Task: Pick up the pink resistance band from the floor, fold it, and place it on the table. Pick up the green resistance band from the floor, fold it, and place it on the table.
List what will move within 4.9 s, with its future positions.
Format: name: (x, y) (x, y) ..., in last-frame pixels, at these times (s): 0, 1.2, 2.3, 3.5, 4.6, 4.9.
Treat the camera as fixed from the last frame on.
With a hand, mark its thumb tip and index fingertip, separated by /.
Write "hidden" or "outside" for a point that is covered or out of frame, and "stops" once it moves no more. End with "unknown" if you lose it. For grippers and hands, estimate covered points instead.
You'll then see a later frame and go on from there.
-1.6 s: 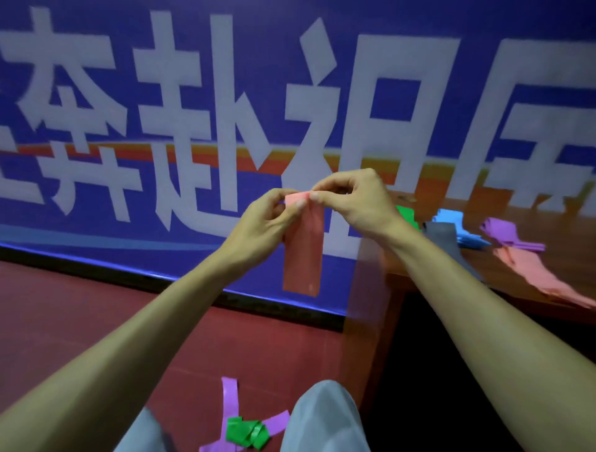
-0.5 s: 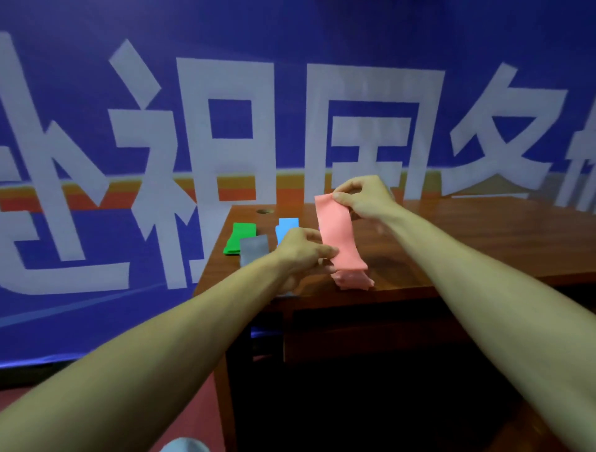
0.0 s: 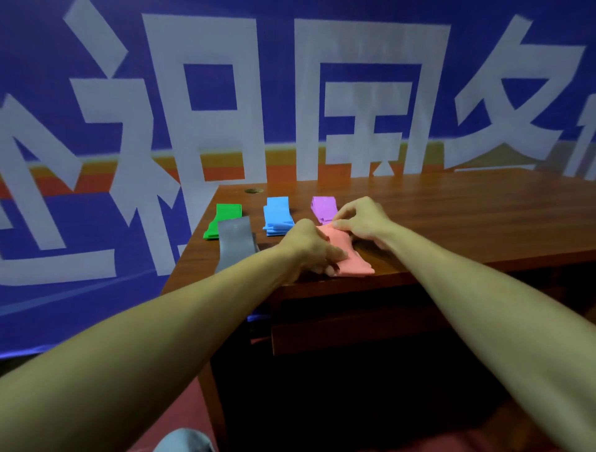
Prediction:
green resistance band: outside outside outside outside (63, 407) (56, 409)
left hand: (345, 256)/(333, 246) outside outside outside (20, 427)/(30, 421) (13, 415)/(14, 400)
right hand: (334, 225)/(333, 223) (89, 237)/(98, 239) outside (60, 439)/(56, 439) (66, 386)/(53, 382) (76, 402)/(69, 383)

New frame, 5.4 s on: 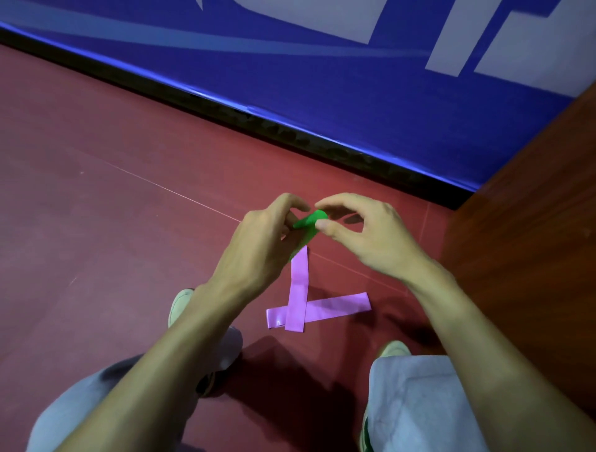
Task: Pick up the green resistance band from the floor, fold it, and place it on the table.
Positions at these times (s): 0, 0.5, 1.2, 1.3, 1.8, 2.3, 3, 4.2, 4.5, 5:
green resistance band: (308, 226) (305, 269) (304, 242) (299, 248) (284, 237) (281, 221) (317, 241) (293, 234) (289, 223) (272, 213)
left hand: (318, 227)/(311, 210) (297, 238)/(304, 198) (300, 214)/(303, 215) (300, 210)/(303, 211) (252, 175)/(253, 172) (209, 174)/(216, 167) (283, 211)/(284, 212) (279, 197)/(283, 206) (264, 176)/(273, 192) (229, 165)/(247, 167)
right hand: (315, 223)/(314, 207) (313, 227)/(311, 226) (314, 233)/(313, 213) (313, 246)/(311, 214) (301, 268)/(306, 264) (316, 240)/(307, 236) (322, 218)/(314, 208) (301, 263)/(291, 233) (294, 261)/(290, 243) (295, 253)/(302, 250)

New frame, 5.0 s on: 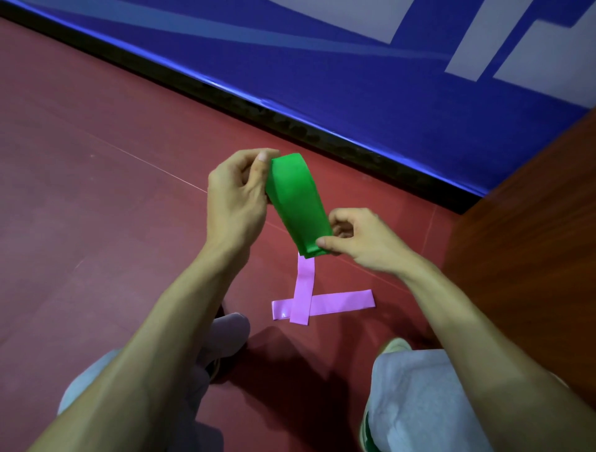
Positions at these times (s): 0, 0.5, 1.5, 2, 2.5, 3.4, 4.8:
green resistance band: (298, 203) (300, 199) hidden hidden hidden outside hidden
left hand: (263, 153)/(280, 156) (273, 157)/(274, 142) unknown

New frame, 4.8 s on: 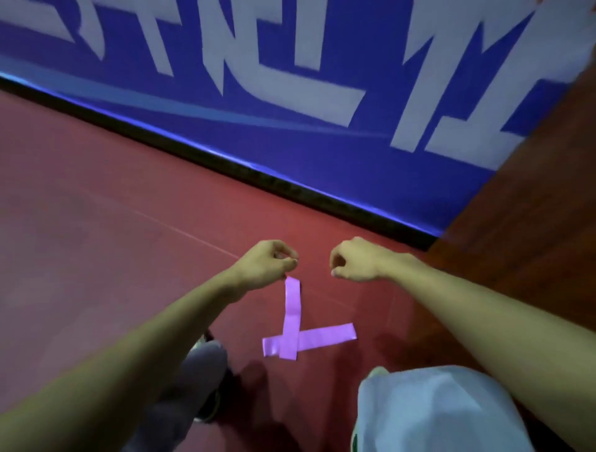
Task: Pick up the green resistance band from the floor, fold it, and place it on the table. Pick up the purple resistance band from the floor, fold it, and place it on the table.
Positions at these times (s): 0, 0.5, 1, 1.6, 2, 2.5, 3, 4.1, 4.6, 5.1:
purple resistance band: (292, 318) (292, 318) (290, 308) (295, 305) (313, 290) (335, 252) (333, 238) (301, 247) (294, 236) (290, 229)
left hand: (290, 263)/(297, 263) (272, 341)/(276, 341) (264, 354)/(266, 361) (275, 299)/(281, 293) (304, 300)/(304, 294) (321, 278)/(317, 279) (311, 252)/(320, 255) (298, 231)/(302, 225) (280, 211)/(281, 204) (274, 205)/(272, 194)
right hand: (333, 273)/(334, 273) (297, 350)/(297, 351) (284, 354)/(283, 352) (305, 280)/(304, 280) (320, 244)/(320, 241) (355, 214)/(355, 210) (365, 206)/(364, 203) (316, 252)/(320, 235) (298, 272)/(302, 266) (298, 263)/(303, 258)

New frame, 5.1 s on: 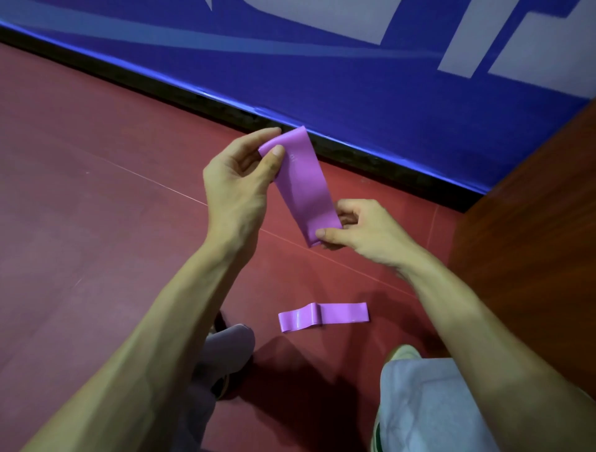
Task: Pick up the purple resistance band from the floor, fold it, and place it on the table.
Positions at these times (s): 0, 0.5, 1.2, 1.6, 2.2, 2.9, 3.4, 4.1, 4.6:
purple resistance band: (304, 187) (309, 192) (342, 214) (369, 212) hidden hidden hidden hidden hidden
left hand: (280, 151)/(277, 133) (301, 170)/(306, 150) (341, 192)/(335, 164) (356, 212)/(363, 206) unknown
right hand: (316, 235)/(322, 227) (317, 227)/(322, 198) (351, 188)/(355, 189) (384, 178)/(389, 180) unknown

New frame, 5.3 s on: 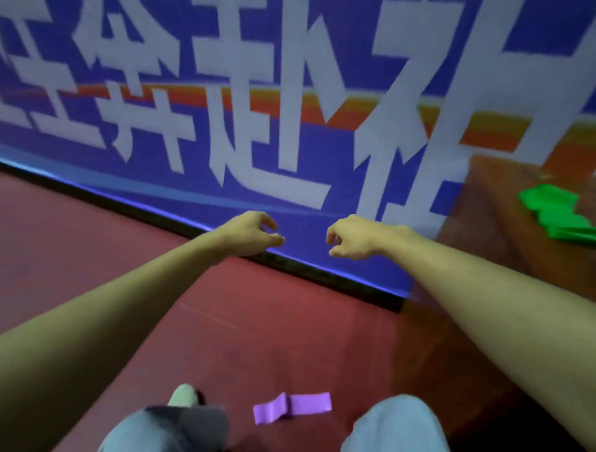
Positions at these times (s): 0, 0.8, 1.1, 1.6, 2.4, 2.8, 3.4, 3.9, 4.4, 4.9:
purple resistance band: (292, 405) (292, 405) (293, 401) (288, 354) (296, 313) (310, 293) (299, 295) (292, 301) (285, 306) (286, 303)
left hand: (285, 239)/(279, 231) (282, 379)/(287, 378) (278, 388)/(285, 387) (266, 347)/(271, 345) (281, 333)/(290, 314) (294, 320)/(287, 328) (286, 309)/(296, 305) (272, 302)/(282, 289) (276, 292)/(276, 281) (281, 286)/(285, 281)
right hand: (329, 251)/(330, 243) (321, 389)/(327, 387) (313, 399)/(322, 399) (298, 347)/(300, 336) (300, 287)/(295, 281) (317, 266)/(316, 258) (326, 263)/(326, 256) (308, 299)/(304, 292) (302, 318)/(297, 309) (288, 318)/(287, 304)

